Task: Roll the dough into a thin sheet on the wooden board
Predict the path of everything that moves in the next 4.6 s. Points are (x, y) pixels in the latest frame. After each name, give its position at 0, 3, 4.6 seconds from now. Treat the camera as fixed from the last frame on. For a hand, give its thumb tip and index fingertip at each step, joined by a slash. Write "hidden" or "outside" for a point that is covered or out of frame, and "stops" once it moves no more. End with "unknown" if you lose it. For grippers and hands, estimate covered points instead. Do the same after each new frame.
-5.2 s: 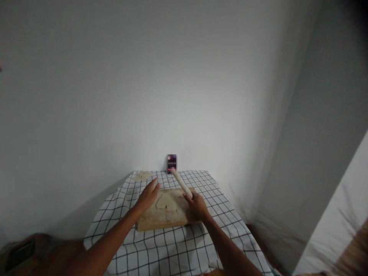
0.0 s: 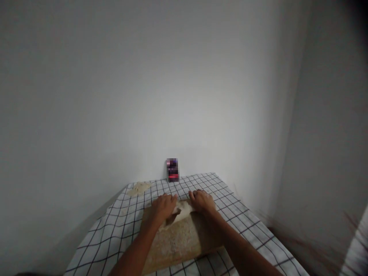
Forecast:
wooden rolling pin: (182, 209) (187, 237) (174, 212)
large pale dough sheet: (179, 213) (174, 218) (174, 218)
left hand: (173, 198)/(172, 200) (172, 247)/(180, 234) (159, 208)/(162, 209)
right hand: (190, 191)/(193, 199) (198, 242)/(198, 233) (186, 202)/(186, 204)

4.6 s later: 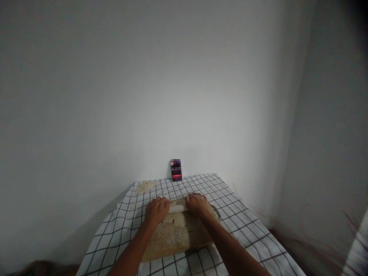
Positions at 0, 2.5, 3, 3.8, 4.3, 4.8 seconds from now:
wooden rolling pin: (178, 209) hidden (182, 202) (182, 199) (199, 186) (200, 186)

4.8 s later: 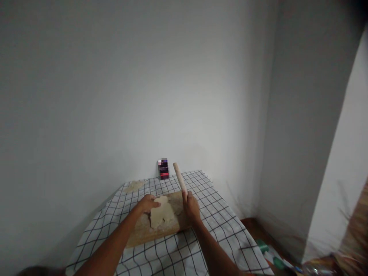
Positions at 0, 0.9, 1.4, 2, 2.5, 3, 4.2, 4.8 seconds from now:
wooden rolling pin: (182, 183) (175, 191) (166, 215) (173, 213) (173, 214) (170, 216) (168, 217) (168, 219)
left hand: (163, 205)/(158, 205) (166, 215)/(171, 205) (157, 203)/(160, 197) (173, 191)/(171, 189) (172, 192)/(171, 188) (168, 195)/(166, 192) (158, 203)/(155, 198) (157, 207)/(155, 201)
right hand: (184, 191)/(184, 197) (179, 197)/(181, 203) (174, 217)/(177, 220) (184, 212)/(180, 207) (183, 215)/(179, 210) (175, 217)/(175, 213) (179, 209)/(179, 205) (177, 212)/(178, 211)

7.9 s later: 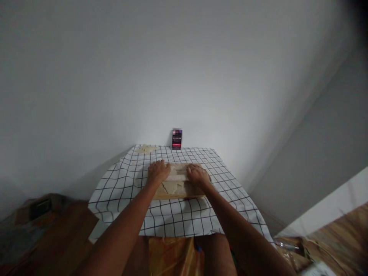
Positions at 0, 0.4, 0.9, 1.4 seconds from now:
wooden rolling pin: (177, 177) (178, 183) (178, 189) (179, 187)
left hand: (167, 165)/(163, 165) (167, 177)/(163, 169) (167, 191)/(168, 180) (169, 181)/(170, 174)
right hand: (189, 168)/(187, 170) (191, 178)/(188, 177) (191, 184)/(187, 185) (190, 182)/(188, 183)

